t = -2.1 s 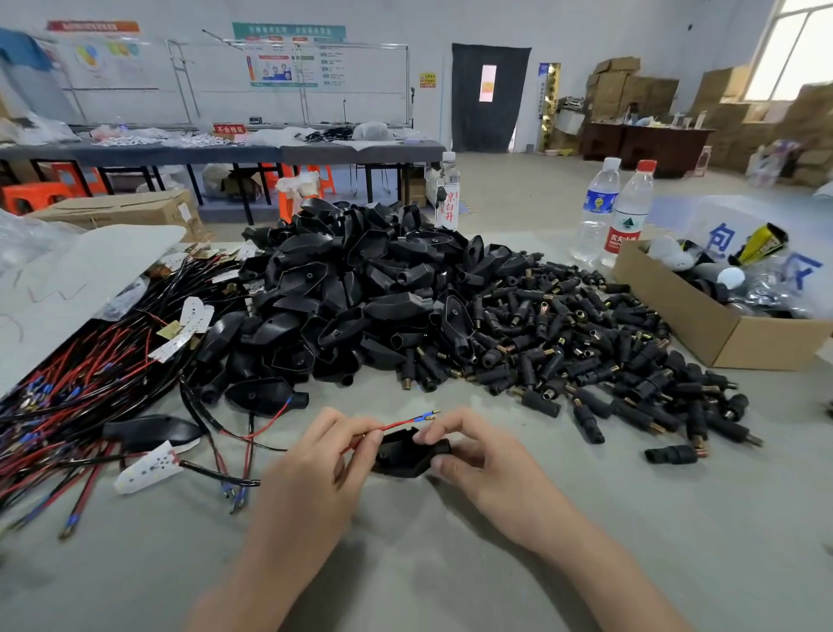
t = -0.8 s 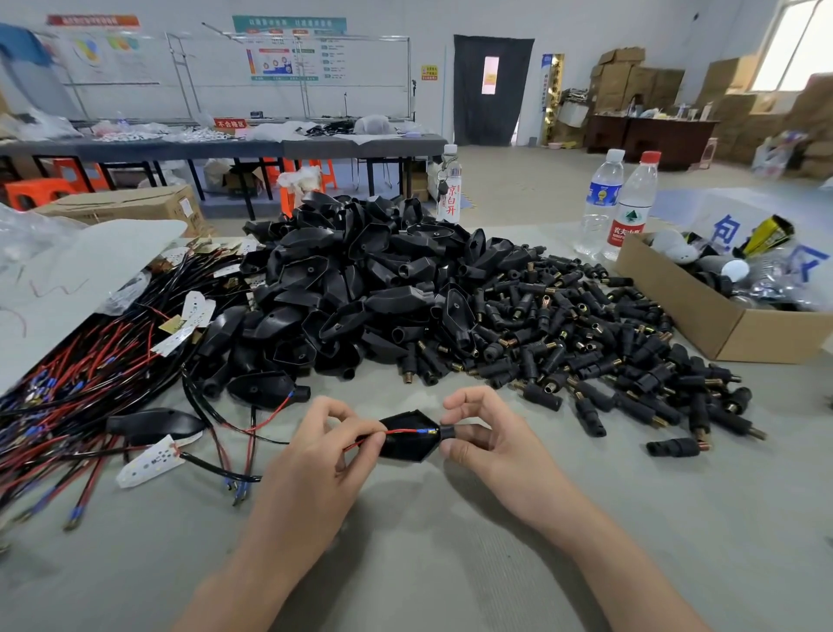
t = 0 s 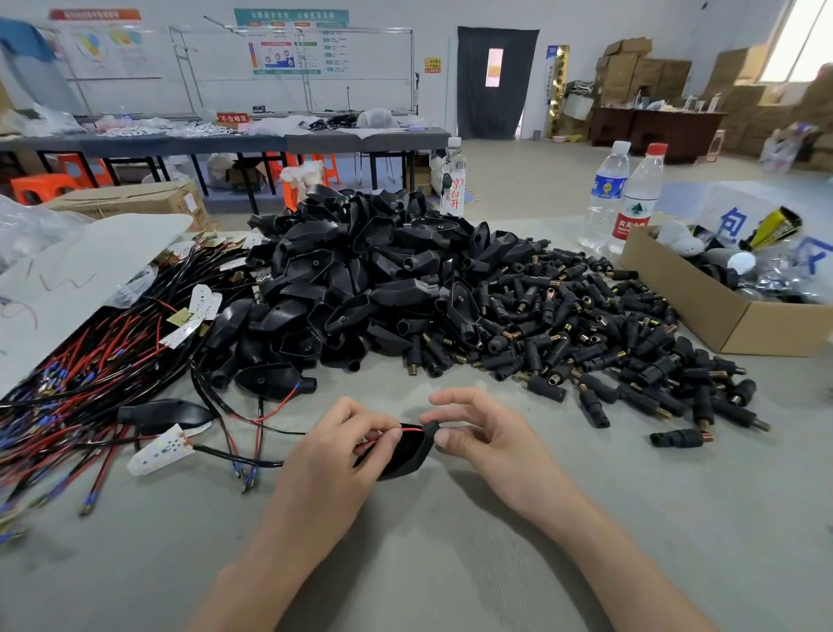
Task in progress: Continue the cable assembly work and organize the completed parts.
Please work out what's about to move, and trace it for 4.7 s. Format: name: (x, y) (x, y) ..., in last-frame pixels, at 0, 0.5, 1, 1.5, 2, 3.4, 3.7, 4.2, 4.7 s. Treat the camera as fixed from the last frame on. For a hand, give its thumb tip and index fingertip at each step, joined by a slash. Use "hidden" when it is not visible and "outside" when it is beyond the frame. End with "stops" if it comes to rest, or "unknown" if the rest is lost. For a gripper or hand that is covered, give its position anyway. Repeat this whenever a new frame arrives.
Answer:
black plastic lamp housing: (407, 450) (405, 447) (384, 436) (376, 421) (369, 428) (406, 439) (411, 438) (423, 432) (407, 438)
red and black cable with white LED board: (280, 464) (284, 464) (289, 454) (351, 436) (417, 415) (441, 433) (452, 434) (466, 424) (460, 429)
left hand: (395, 433)/(399, 439) (405, 435)/(405, 423) (398, 445)/(397, 417) (378, 433)/(372, 403) (372, 439)/(368, 413) (336, 396)/(345, 393) (323, 397)/(344, 390) (330, 422)/(353, 422) (327, 402)/(346, 398)
right hand: (435, 432)/(429, 400) (439, 432)/(429, 414) (460, 412)/(451, 389) (503, 388)/(503, 363) (555, 381)/(552, 365) (444, 437)/(433, 418) (451, 436)/(434, 418) (469, 430)/(449, 416) (443, 437)/(455, 429)

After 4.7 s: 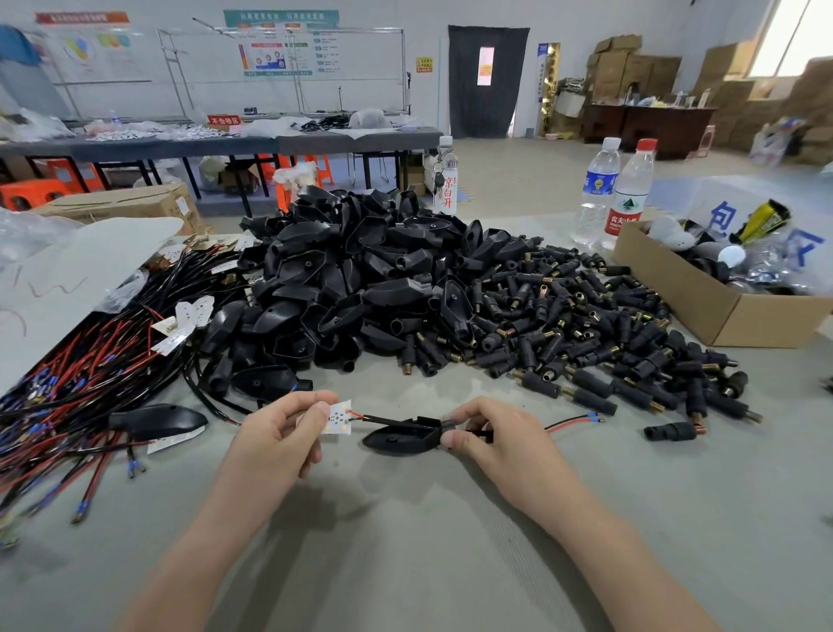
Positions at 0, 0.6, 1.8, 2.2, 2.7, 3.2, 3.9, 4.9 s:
black plastic lamp housing: (402, 438) (392, 458) (395, 448) (390, 449) (389, 450) (390, 451) (386, 451) (381, 452)
red and black cable with white LED board: (456, 427) (458, 441) (505, 459) (504, 461) (502, 461) (502, 458) (504, 456) (496, 452)
left hand: (321, 403)/(340, 400) (334, 413)/(349, 410) (367, 432)/(391, 430) (371, 435)/(392, 425) (375, 430)/(391, 429) (375, 432)/(391, 432) (367, 441)/(393, 426) (358, 435)/(388, 428)
right hand: (439, 436)/(451, 428) (433, 449)/(435, 435) (416, 457)/(414, 440) (419, 455)/(410, 436) (417, 454)/(404, 430) (430, 453)/(409, 431) (433, 450)/(415, 433) (433, 451)/(417, 435)

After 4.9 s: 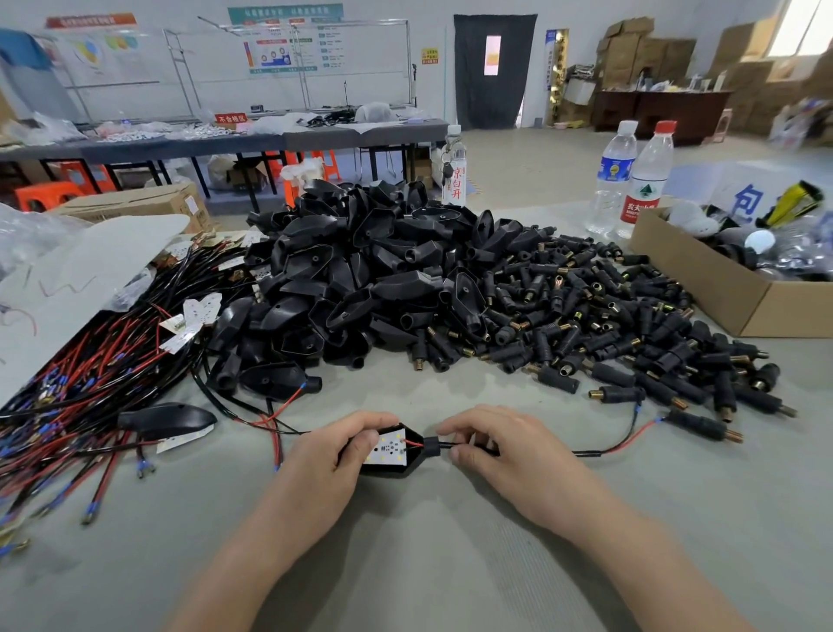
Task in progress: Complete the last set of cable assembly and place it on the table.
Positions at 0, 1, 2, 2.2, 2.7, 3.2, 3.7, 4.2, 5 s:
black plastic lamp housing: (394, 452) (337, 439) (216, 437) stops
red and black cable with white LED board: (514, 451) (452, 450) (341, 476) (332, 475) (331, 478) (325, 479) stops
black rubber stem with brass thread: (554, 379) (554, 379) (554, 379) (552, 374) (544, 391) (508, 364) (499, 376) (489, 381) (449, 405)
left hand: (370, 433)/(401, 426) (312, 422)/(347, 413) (443, 453)/(458, 452) (434, 444)/(443, 436) (424, 447)/(420, 445) (417, 436)/(415, 446) (415, 435)/(411, 445) (423, 444)/(420, 448) (415, 435)/(421, 430)
right hand: (447, 449)/(431, 433) (448, 462)/(444, 411) (458, 430)/(457, 424) (543, 386)/(547, 352) (539, 392)/(553, 393) (519, 356)/(502, 353) (515, 361)/(492, 362) (499, 372)/(496, 364) (478, 392)/(459, 380)

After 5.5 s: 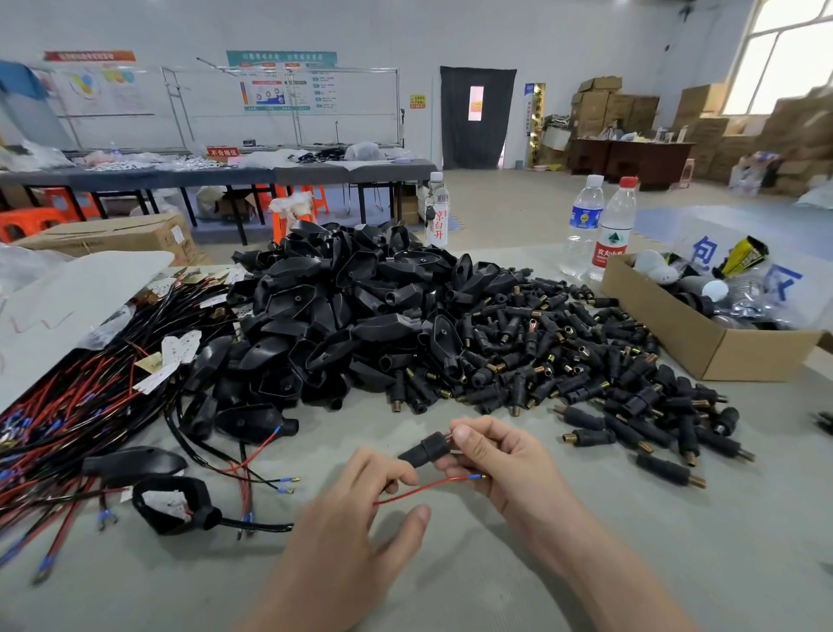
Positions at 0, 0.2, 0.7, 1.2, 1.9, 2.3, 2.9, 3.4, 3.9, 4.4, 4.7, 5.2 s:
red and black cable with white LED board: (299, 526) (300, 526) (309, 520) (341, 508) (353, 499) (345, 491) (343, 515) (358, 510) (348, 511) (344, 515) (345, 515) (340, 523)
black rubber stem with brass thread: (427, 451) (428, 449) (436, 452) (450, 440) (444, 440) (433, 440) (421, 447) (428, 440) (431, 438) (430, 440) (428, 442) (419, 449)
left hand: (427, 517)/(417, 490) (421, 505)/(424, 488) (405, 485)/(406, 510) (354, 447)/(411, 473) (287, 416)/(321, 478) (308, 424)/(337, 430) (353, 438)/(364, 436) (370, 450)/(376, 454) (381, 457)/(384, 458) (374, 460)/(379, 454) (378, 461)/(382, 457) (388, 463)/(384, 455)
right hand: (455, 434)/(444, 432) (457, 432)/(450, 435) (464, 422)/(456, 431) (479, 416)/(462, 427) (475, 419)/(463, 430) (463, 422)/(445, 432) (457, 429)/(442, 436) (460, 423)/(440, 435) (463, 425)/(446, 436) (463, 424)/(440, 433) (462, 425)/(443, 430) (456, 434)/(445, 437)

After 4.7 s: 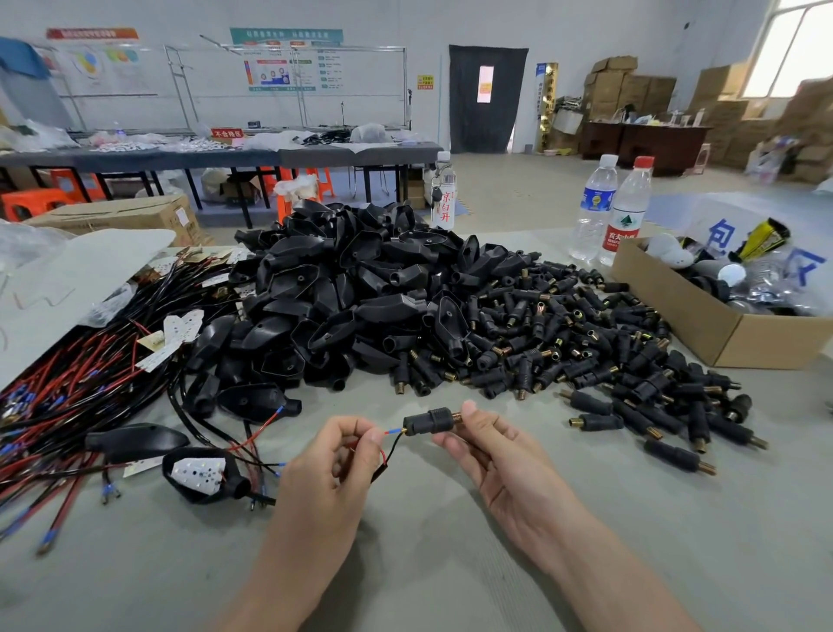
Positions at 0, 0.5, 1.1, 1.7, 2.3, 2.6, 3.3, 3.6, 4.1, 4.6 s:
red and black cable with white LED board: (345, 493) (340, 500) (342, 495) (340, 494) (339, 496) (335, 495) (333, 499) (337, 482) (345, 463) (372, 470)
black rubber stem with brass thread: (429, 422) (421, 428) (422, 428) (416, 431) (417, 432) (419, 428) (412, 440) (404, 435) (400, 434) (435, 430)
left hand: (378, 440)/(383, 435) (388, 442)/(385, 434) (373, 429)/(389, 437) (367, 422)/(382, 455) (388, 438)/(388, 450) (373, 438)/(384, 439) (401, 459)/(413, 438) (393, 443)/(402, 429) (387, 445)/(392, 431) (397, 459)/(400, 457)
right hand: (465, 406)/(446, 411) (458, 414)/(448, 418) (457, 423)/(432, 425) (450, 420)/(427, 431) (446, 419)/(427, 428) (452, 413)/(432, 418) (448, 416)/(431, 422) (459, 402)/(436, 415) (478, 395)/(461, 404) (508, 384)/(486, 391)

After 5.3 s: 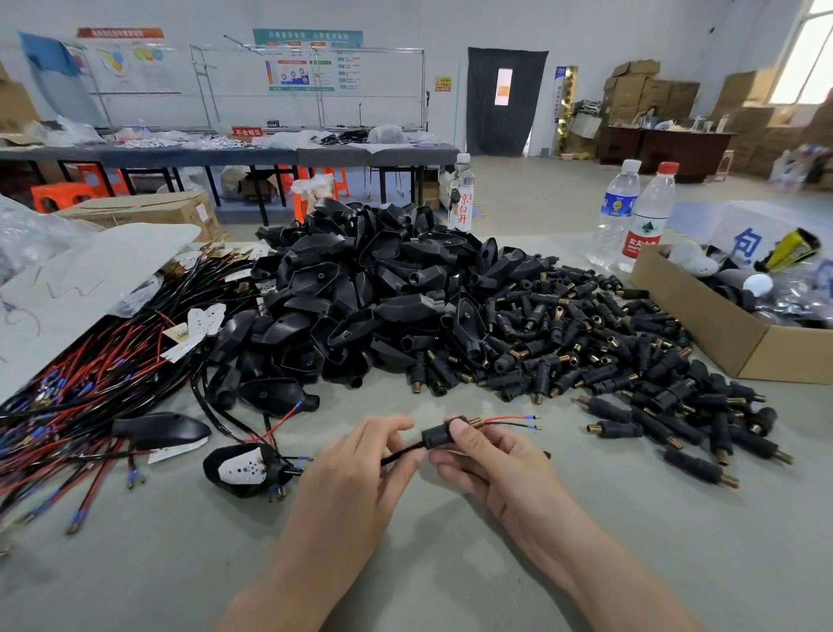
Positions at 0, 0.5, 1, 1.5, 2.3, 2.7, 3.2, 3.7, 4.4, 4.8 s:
black plastic lamp housing: (243, 469) (262, 463) (286, 464) (359, 464) (385, 464) (397, 460) (396, 470) (405, 475) (393, 475) (384, 471)
red and black cable with white LED board: (391, 457) (399, 447) (411, 435) (476, 419) (502, 414) (510, 413) (510, 412) (510, 413) (507, 411) (502, 412)
black rubber stem with brass thread: (442, 434) (444, 430) (452, 423) (436, 435) (461, 425) (469, 422) (472, 426) (472, 428) (472, 429) (463, 432)
left hand: (418, 454)/(410, 433) (405, 456)/(401, 444) (392, 444)/(391, 442) (402, 453)/(401, 443) (404, 471)/(389, 442) (389, 440)/(395, 423) (385, 444)/(392, 450) (383, 458)/(399, 450) (417, 477)/(420, 460) (412, 469)/(406, 455)
right hand: (453, 422)/(433, 430) (454, 429)/(441, 408) (459, 425)/(446, 400) (445, 436)/(432, 414) (473, 421)/(459, 407) (476, 418)/(465, 404) (474, 420)/(464, 407) (475, 420)/(464, 404) (493, 403)/(461, 392) (502, 400)/(483, 404)

